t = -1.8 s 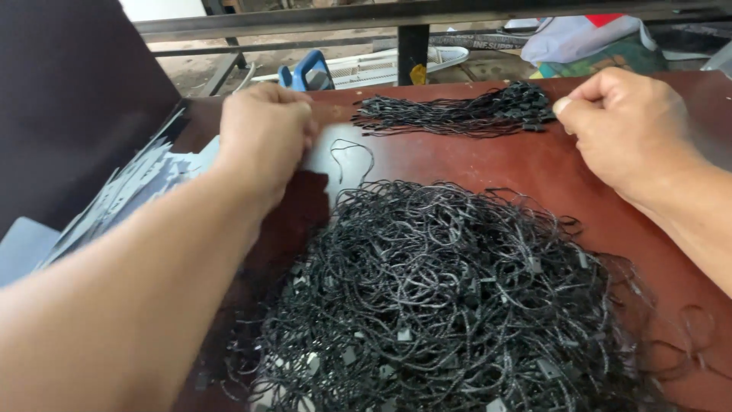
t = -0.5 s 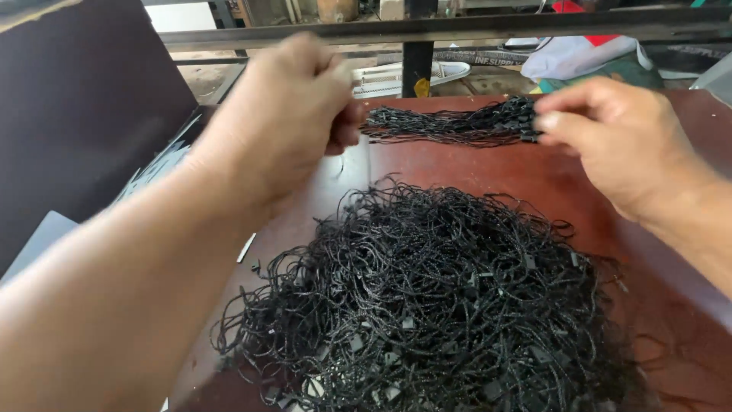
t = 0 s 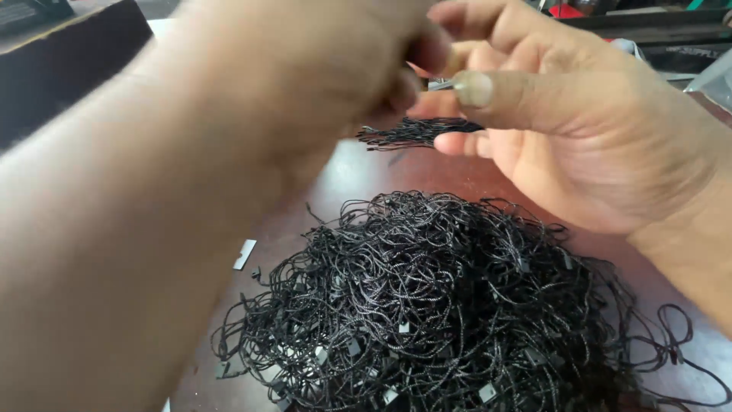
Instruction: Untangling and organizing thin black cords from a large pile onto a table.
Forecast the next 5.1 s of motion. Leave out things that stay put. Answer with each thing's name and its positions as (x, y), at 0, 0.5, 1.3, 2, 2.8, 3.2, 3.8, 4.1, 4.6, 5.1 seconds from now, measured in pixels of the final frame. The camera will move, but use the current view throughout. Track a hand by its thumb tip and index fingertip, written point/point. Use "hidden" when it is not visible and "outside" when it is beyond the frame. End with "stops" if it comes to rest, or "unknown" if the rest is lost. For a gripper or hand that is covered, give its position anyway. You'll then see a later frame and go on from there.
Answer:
thin black cord: (439, 86) (438, 111) (447, 158) (451, 150) (453, 155) (452, 143) hidden hidden hidden hidden
thin black cord: hidden hidden hidden hidden hidden hidden (511, 201) (520, 192) (522, 157) (486, 156)
left hand: (410, 35)/(426, 34) (369, 99)/(375, 115) (363, 153)/(379, 161) (359, 133)/(371, 134) (413, 152)/(415, 149) (433, 162)/(425, 146) (331, 190)/(344, 174) (380, 203)/(393, 201) (369, 203)/(381, 201) (391, 174)/(387, 183)
right hand: (458, 88)/(430, 23) (536, 116)/(511, 126) (532, 151)/(531, 151) (548, 139)/(541, 142) (501, 167)/(483, 163) (486, 162)/(474, 148) (526, 206)/(517, 212) (541, 178)/(525, 184) (561, 143)/(550, 146) (550, 144)/(536, 138)

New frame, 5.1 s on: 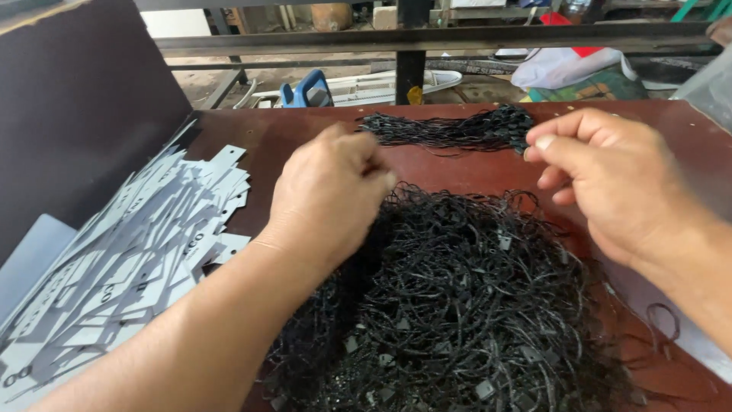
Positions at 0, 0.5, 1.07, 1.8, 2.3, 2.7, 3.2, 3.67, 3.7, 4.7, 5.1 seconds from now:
thin black cord: (480, 158) (440, 162) (427, 191) (501, 143) (505, 94) (485, 93) (464, 108) (495, 53) (516, 69) (453, 157) (458, 151)
left hand: (386, 174)/(382, 183) (427, 175)/(445, 161) (372, 204)/(395, 191) (384, 206)/(400, 201) (474, 139)/(459, 180) (392, 145)/(405, 181) (324, 88)/(328, 133) (355, 31)/(372, 41) (314, 41)/(343, 40) (383, 139)/(390, 143) (412, 149)/(412, 150)
right hand: (542, 147)/(529, 142) (425, 182)/(440, 159) (452, 181)/(443, 187) (528, 109)/(526, 107) (550, 46)/(522, 50) (597, 8)/(576, 18) (586, 94)/(572, 95) (501, 105)/(476, 114) (514, 100)/(490, 116) (559, 145)/(541, 142) (518, 158)/(502, 151)

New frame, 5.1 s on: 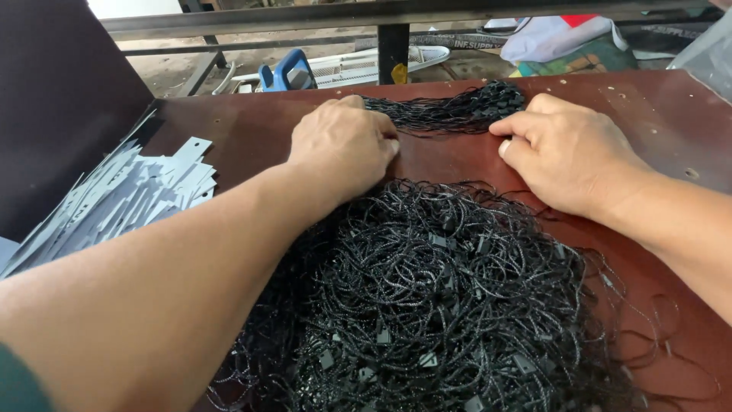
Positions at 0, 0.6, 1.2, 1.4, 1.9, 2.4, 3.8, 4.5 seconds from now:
thin black cord: hidden hidden hidden hidden hidden hidden (534, 238) (568, 185)
left hand: (396, 133)/(397, 133) (395, 139)/(371, 89) (404, 133)/(385, 86) (416, 135)/(387, 81) (402, 111)/(382, 107) (385, 115)/(377, 106) (356, 179)/(368, 173) (426, 229)/(413, 213)
right hand: (511, 138)/(494, 132) (539, 110)/(539, 91) (493, 111)/(485, 89) (492, 126)/(482, 77) (492, 118)/(481, 95) (492, 122)/(491, 85) (547, 249)/(536, 239) (593, 181)/(576, 169)

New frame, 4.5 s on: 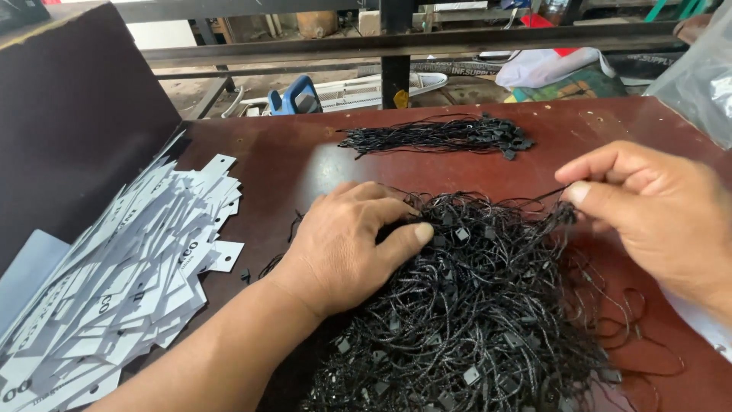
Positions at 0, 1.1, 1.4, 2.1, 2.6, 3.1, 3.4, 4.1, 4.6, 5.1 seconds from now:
thin black cord: (551, 195) (581, 151) (599, 139) (578, 144) (362, 163) (476, 107) (466, 113) (433, 163) (443, 110) (434, 152)
left hand: (428, 230)/(416, 218) (524, 161)/(492, 111) (536, 121)/(524, 146) (467, 81)/(477, 104) (345, 115)/(338, 136) (441, 112)/(474, 90) (367, 90)/(388, 86) (365, 143)/(378, 139) (346, 105)/(364, 102) (353, 148)/(368, 155)
right hand: (572, 191)/(557, 181) (615, 110)/(582, 93) (647, 51)/(611, 54) (619, 79)/(601, 89) (580, 137)/(568, 139) (490, 171)/(466, 98) (509, 109)/(496, 123) (513, 162)/(499, 163) (542, 138)/(527, 139) (508, 152)/(502, 154)

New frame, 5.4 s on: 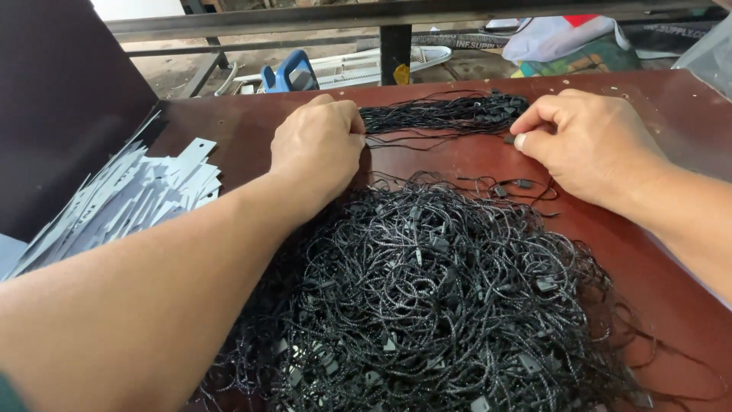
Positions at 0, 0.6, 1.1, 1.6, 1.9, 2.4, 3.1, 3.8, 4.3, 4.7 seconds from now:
thin black cord: (435, 144) (466, 135) (466, 135) (466, 135) (466, 135) (466, 135) (466, 135) hidden hidden hidden
thin black cord: (517, 183) (508, 189) (552, 160) (550, 104) (519, 123) (534, 119) (442, 162) (442, 137) (446, 148) (454, 133)
left hand: (342, 137)/(359, 143) (458, 191)/(450, 182) (464, 176)/(443, 150) (433, 147)/(438, 174) (363, 191)/(352, 226) (605, 148)/(543, 61) (345, 148)/(355, 161) (339, 138)/(362, 147) (384, 142)/(377, 146) (410, 142)/(390, 167)
right hand: (523, 137)/(517, 141) (533, 189)/(543, 195) (594, 137)/(589, 126) (647, 36)/(623, 45) (648, 58)/(626, 59) (548, 102)/(531, 89) (525, 140)/(498, 142) (534, 126)/(523, 129) (548, 141)/(528, 140) (535, 143)/(507, 136)

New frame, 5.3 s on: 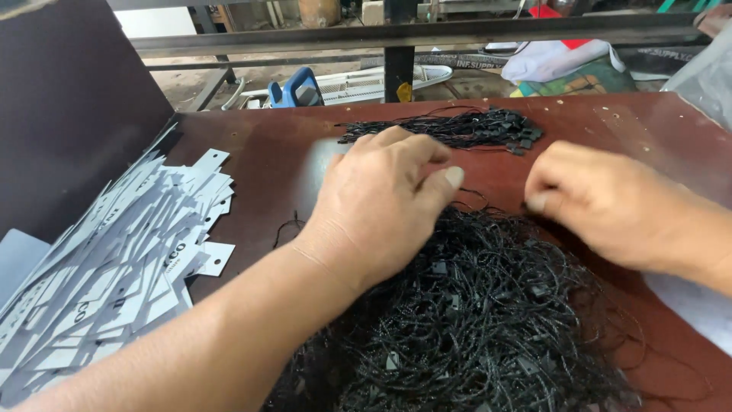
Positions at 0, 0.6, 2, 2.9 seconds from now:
thin black cord: (526, 209) (503, 127) (446, 148) (453, 150)
left hand: (454, 170)/(446, 164) (432, 159)/(437, 170) (367, 148)/(358, 151) (352, 171)/(352, 165)
right hand: (533, 196)/(539, 205) (581, 101)/(571, 71) (531, 149)/(528, 155) (529, 193)/(510, 194)

